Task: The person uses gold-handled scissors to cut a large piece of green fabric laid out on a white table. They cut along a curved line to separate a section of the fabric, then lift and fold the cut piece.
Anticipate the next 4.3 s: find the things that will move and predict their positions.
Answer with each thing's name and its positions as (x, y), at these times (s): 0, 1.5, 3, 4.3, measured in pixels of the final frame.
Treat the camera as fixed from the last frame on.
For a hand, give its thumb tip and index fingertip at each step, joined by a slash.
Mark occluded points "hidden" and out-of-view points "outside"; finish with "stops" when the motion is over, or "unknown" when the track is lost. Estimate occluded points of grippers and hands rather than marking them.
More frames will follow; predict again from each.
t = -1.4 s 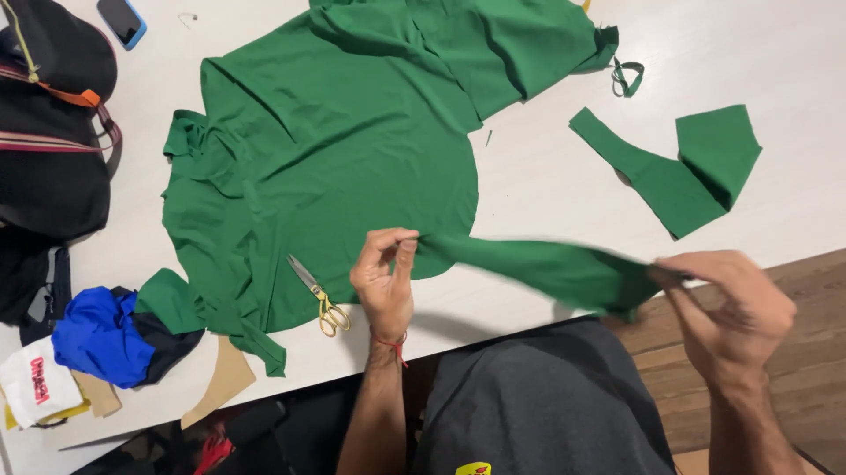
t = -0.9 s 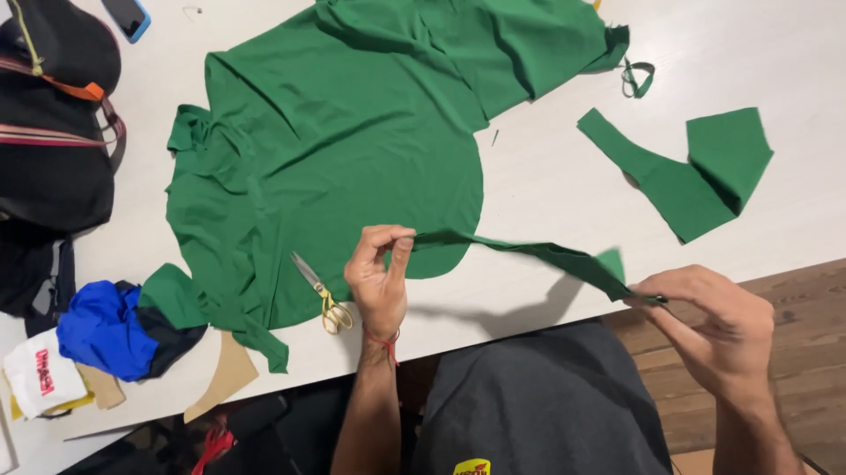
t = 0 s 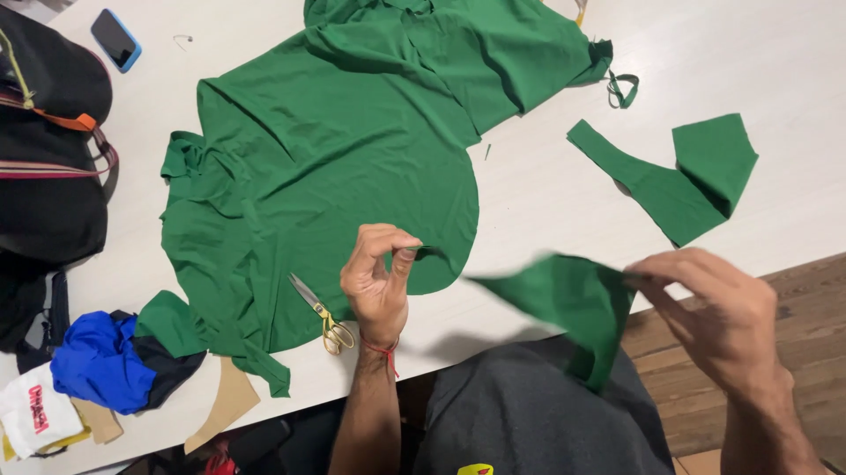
curved green fabric cut piece: (576, 294) (529, 200) (538, 193) (542, 188)
left hand: (407, 244)/(414, 246) (417, 180)/(416, 181) (506, 191)/(504, 177) (548, 231)/(547, 228)
right hand: (631, 288)/(629, 276) (561, 185)/(572, 167) (567, 170)/(579, 177) (560, 305)/(560, 304)

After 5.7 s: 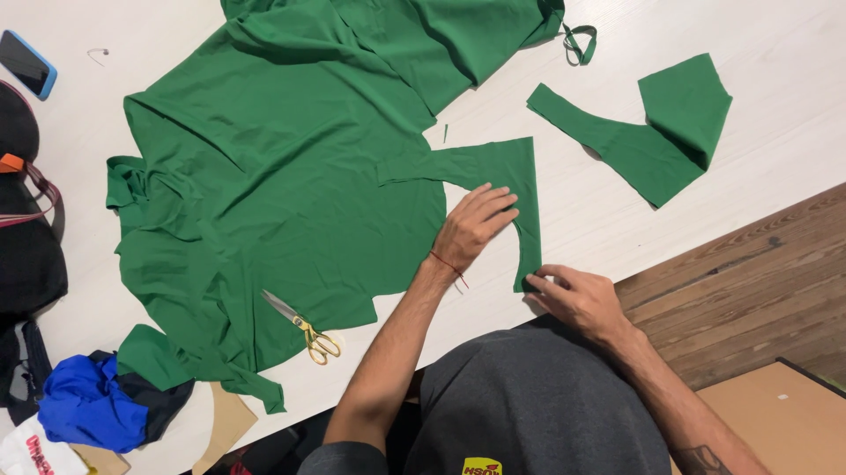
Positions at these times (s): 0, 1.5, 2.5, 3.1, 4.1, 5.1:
left hand: (513, 219)/(517, 212) (521, 235)/(521, 231) (542, 233)/(545, 199) stops
right hand: (536, 289)/(530, 279) (541, 281)/(533, 266) (537, 277)/(530, 256) (537, 277)/(528, 256) (541, 291)/(534, 271) (555, 291)/(542, 270)

